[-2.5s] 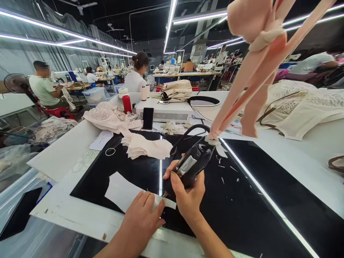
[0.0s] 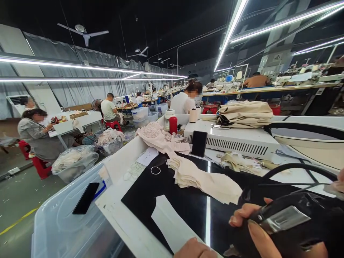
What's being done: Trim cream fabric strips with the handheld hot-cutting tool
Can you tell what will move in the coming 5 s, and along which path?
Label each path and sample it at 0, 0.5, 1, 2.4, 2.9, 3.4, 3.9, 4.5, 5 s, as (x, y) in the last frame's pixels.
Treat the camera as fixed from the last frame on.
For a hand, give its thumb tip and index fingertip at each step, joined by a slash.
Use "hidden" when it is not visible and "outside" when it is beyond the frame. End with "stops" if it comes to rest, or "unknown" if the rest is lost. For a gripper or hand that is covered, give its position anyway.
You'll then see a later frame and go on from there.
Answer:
single cream fabric piece: hidden (172, 223) (171, 230) outside (181, 247) (180, 245) stops

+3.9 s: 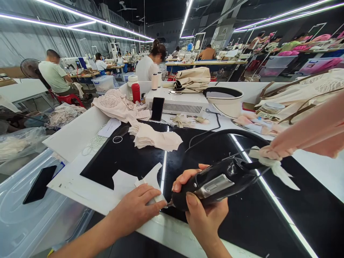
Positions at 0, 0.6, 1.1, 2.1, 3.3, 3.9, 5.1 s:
black handheld hot-cutting tool: (214, 186) (206, 173) (203, 172) (202, 171) (203, 175) (201, 177) (195, 166)
single cream fabric piece: (138, 186) (139, 185) (139, 184) (148, 185) (161, 204) (153, 207) (156, 207)
left hand: (158, 204)/(166, 202) (156, 206)/(165, 204) (157, 209)/(166, 204) (156, 211)/(163, 198) (160, 207)/(162, 199) (153, 196)/(158, 194) (152, 205)/(161, 199)
right hand: (186, 186)/(200, 169) (182, 174)/(196, 159) (181, 171)/(194, 158) (177, 171)/(192, 158) (178, 177)/(191, 169) (175, 176)/(188, 170) (173, 167)/(183, 161)

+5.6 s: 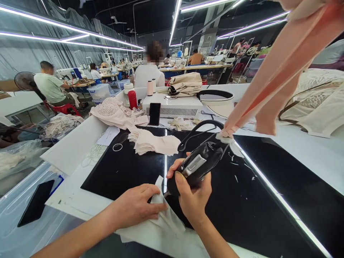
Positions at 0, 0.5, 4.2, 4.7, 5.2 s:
single cream fabric piece: (163, 214) (164, 213) (143, 176) (139, 170) (137, 161)
left hand: (159, 216)/(166, 206) (158, 216)/(167, 205) (131, 163)/(141, 165) (132, 162)/(141, 169) (125, 148)/(124, 159)

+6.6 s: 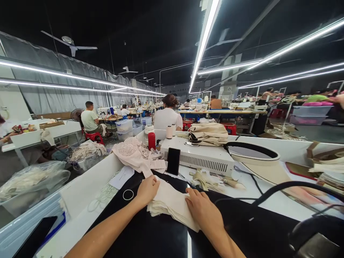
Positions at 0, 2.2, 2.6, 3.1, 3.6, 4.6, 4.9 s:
white paper slip: (122, 177) (117, 174) (114, 180) (161, 187) (167, 193) (174, 198) (174, 198)
left hand: (160, 181)/(156, 185) (120, 172)/(120, 171) (114, 177)/(114, 175) (165, 183)/(164, 178) (164, 185)/(164, 179) (129, 179)/(132, 179) (125, 198)/(127, 197)
right hand: (190, 197)/(185, 195) (183, 202)/(175, 200) (179, 201)/(172, 198) (176, 201)/(175, 180) (178, 202)/(169, 195) (174, 215)/(171, 203) (175, 214)/(172, 202)

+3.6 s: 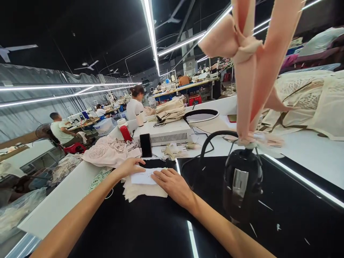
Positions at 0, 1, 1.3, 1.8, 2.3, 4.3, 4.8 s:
stack of cream fabric pieces: (144, 189) (144, 189) (144, 189) (144, 189) (144, 189) (144, 182) (148, 183)
white paper slip: (147, 176) (153, 178) (153, 178) (153, 178) (153, 178) (140, 174) (142, 175)
white rubber band: (109, 193) (109, 193) (110, 193) (112, 193) (107, 218) (157, 183) (157, 184)
left hand: (145, 170)/(145, 165) (110, 178)/(115, 178) (112, 198)/(115, 196) (122, 192)/(121, 189) (117, 204)/(117, 203) unknown
right hand: (158, 180)/(150, 177) (159, 192)/(154, 183) (159, 191)/(155, 182) (162, 190)/(156, 181) (161, 192)/(155, 182) (154, 192)/(158, 198) (155, 187)/(154, 189)

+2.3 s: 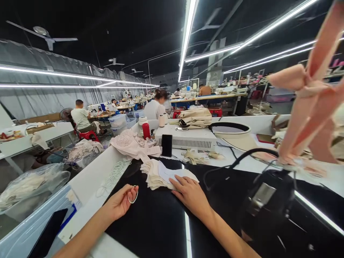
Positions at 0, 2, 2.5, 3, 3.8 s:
white paper slip: (169, 174) (160, 168) (160, 170) (157, 171) (177, 184)
white rubber band: (133, 194) (177, 179) (176, 180) (175, 178) hidden
right hand: (174, 190)/(170, 180) (170, 187)/(172, 193) (170, 183)/(169, 185) unknown

